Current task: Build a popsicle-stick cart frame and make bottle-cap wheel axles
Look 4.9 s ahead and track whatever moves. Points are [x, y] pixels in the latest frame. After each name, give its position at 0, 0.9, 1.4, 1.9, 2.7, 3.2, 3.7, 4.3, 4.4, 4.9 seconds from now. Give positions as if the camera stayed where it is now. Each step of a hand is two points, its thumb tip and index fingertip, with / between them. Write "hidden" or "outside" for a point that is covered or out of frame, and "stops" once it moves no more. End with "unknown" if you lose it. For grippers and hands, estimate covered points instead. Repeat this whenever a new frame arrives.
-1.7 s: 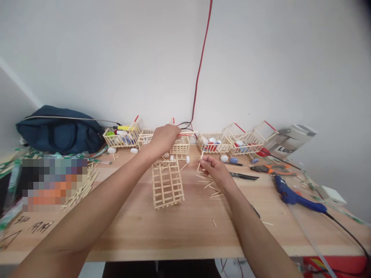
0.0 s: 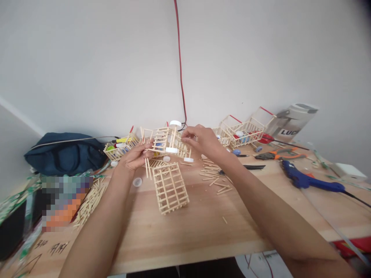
wooden stick cart with bottle-cap wheels: [168, 142] [169, 143] [173, 143] [174, 143] [179, 138] [179, 134] [171, 133] [172, 136] stops
long wooden stick: [147, 153] [148, 153] [150, 153] [152, 153] [151, 150] [154, 150] [161, 153] stops
long wooden stick: [145, 153] [146, 153] [149, 153] [150, 153] [149, 150] [153, 150] [159, 154] stops
short wooden stick: [181, 137] [180, 139] [180, 135] [181, 134] [189, 126] [191, 124] [185, 124] [191, 123] [189, 128] [187, 131]
left hand: [154, 146]/[151, 143] [154, 145]/[150, 141] [155, 146]/[150, 143] [157, 146]/[154, 142] [147, 127]/[154, 133] [161, 134]/[164, 133] [164, 132]/[166, 132] [163, 133]/[161, 136] stops
right hand: [184, 140]/[184, 143] [186, 142]/[184, 144] [190, 139]/[184, 141] [188, 138]/[183, 137] [191, 131]/[187, 128] [191, 129]/[188, 126] [185, 128]/[185, 124] [192, 124]/[192, 129] [190, 128]/[192, 132] [188, 131]/[189, 134]

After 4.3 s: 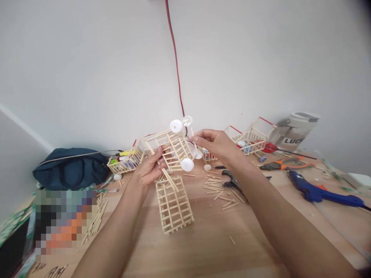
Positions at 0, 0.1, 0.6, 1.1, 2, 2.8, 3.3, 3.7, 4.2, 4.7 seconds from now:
wooden stick cart with bottle-cap wheels: [173, 150] [174, 150] [173, 150] [172, 149] [173, 151] [185, 147] [191, 150] [193, 148] [195, 157] [195, 162]
long wooden stick: [163, 168] [163, 169] [162, 169] [162, 168] [161, 168] [175, 146] [190, 138] [190, 137] [187, 151] [176, 158]
long wooden stick: [161, 169] [162, 170] [160, 169] [160, 169] [160, 169] [174, 146] [189, 138] [190, 136] [186, 149] [175, 157]
short wooden stick: [192, 137] [189, 141] [188, 144] [187, 144] [189, 146] [240, 148] [236, 155] [236, 155] [234, 157] [205, 190]
left hand: [165, 147]/[163, 150] [166, 147]/[164, 150] [164, 147]/[162, 150] [163, 145]/[161, 151] [165, 147]/[164, 151] [195, 144]/[188, 150] [197, 151]/[192, 154] [193, 152]/[190, 152] [183, 160]/[182, 161] [178, 164]/[180, 165]
right hand: [192, 139]/[193, 143] [190, 142]/[193, 146] [189, 144]/[191, 147] [187, 144]/[189, 146] [190, 146]/[191, 149] [239, 142]/[240, 146] [236, 148]/[238, 151] [236, 148]/[238, 151] [233, 150]/[236, 152] [200, 184]/[208, 189]

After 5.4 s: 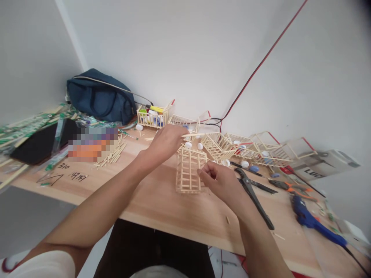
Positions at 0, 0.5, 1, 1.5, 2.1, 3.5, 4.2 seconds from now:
long wooden stick: [191, 136] [184, 134] [184, 134] [184, 133] [175, 126] [179, 168] [198, 198]
long wooden stick: [191, 134] [184, 133] [184, 133] [183, 132] [174, 125] [178, 168] [130, 143]
left hand: [183, 138]/[186, 143] [177, 137]/[179, 143] [176, 137]/[179, 143] [177, 136]/[179, 142] [181, 133]/[180, 141] [185, 140]/[193, 145] [136, 149]/[133, 133]
right hand: [200, 171]/[206, 180] [201, 172]/[205, 179] [201, 171]/[205, 179] [205, 176]/[203, 172] [198, 189]/[199, 165] [196, 188]/[192, 186] [200, 212]/[200, 227]

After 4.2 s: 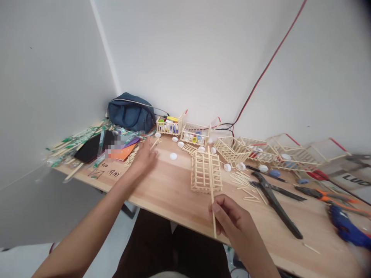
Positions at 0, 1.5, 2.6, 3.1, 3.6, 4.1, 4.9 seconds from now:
long wooden stick: [212, 192] [229, 202] [242, 212] [245, 201] [263, 205] [264, 209] [279, 201]
long wooden stick: [152, 147] [151, 155] stops
short wooden stick: hidden hidden hidden [257, 184] [258, 186] [260, 211] [260, 214]
left hand: [157, 151]/[154, 138] [221, 189]/[222, 157] [233, 206]/[255, 196] [255, 200]/[268, 192] [261, 206]/[267, 194] [267, 219]/[253, 212] [263, 224]/[263, 226]
right hand: [213, 202]/[215, 218] [232, 208]/[230, 222] [238, 207]/[236, 221] [258, 195]/[255, 206] [277, 198]/[267, 206] [282, 192]/[272, 200] [268, 198]/[265, 205]

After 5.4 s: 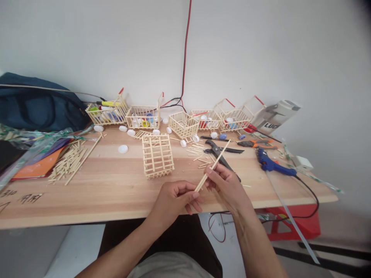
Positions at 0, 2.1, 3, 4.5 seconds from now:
black cutting pliers: [218, 153] [264, 161] [239, 181] [210, 199]
long wooden stick: [213, 167] [205, 145] [204, 158] [203, 176]
short wooden stick: [201, 183] [200, 168] [195, 175] [194, 185]
left hand: [202, 193]/[201, 198] [204, 170]/[207, 179] [197, 182]/[199, 192] [177, 203]/[188, 201]
right hand: [205, 168]/[205, 173] [254, 179]/[245, 174] [240, 204]/[225, 186] [215, 211]/[210, 209]

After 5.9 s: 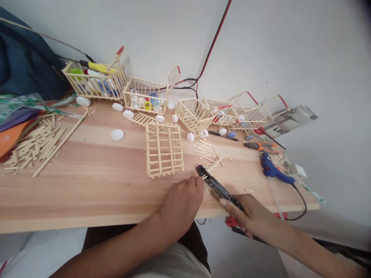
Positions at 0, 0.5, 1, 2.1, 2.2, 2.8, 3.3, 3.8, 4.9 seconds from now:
black cutting pliers: [219, 189] [218, 189] [217, 186] [216, 186] [216, 186] [221, 186] [247, 161] [240, 162] [241, 157]
long wooden stick: [203, 178] [203, 178] [202, 176] [202, 176] [202, 176] [202, 176] [210, 187] [219, 201] [216, 202]
left hand: [189, 191]/[196, 189] [189, 190]/[196, 189] [190, 188]/[195, 186] [187, 188]/[195, 180] [187, 188]/[195, 180] [183, 190]/[194, 182] [199, 193]/[201, 196] [206, 199]/[210, 204] [214, 205]/[215, 204]
right hand: [216, 203]/[225, 213] [218, 200]/[221, 208] [219, 198]/[222, 207] [219, 196]/[218, 202] [219, 196]/[220, 203] [225, 197]/[228, 205] [242, 166]/[252, 173] [236, 167]/[250, 165] [239, 158]/[246, 147]

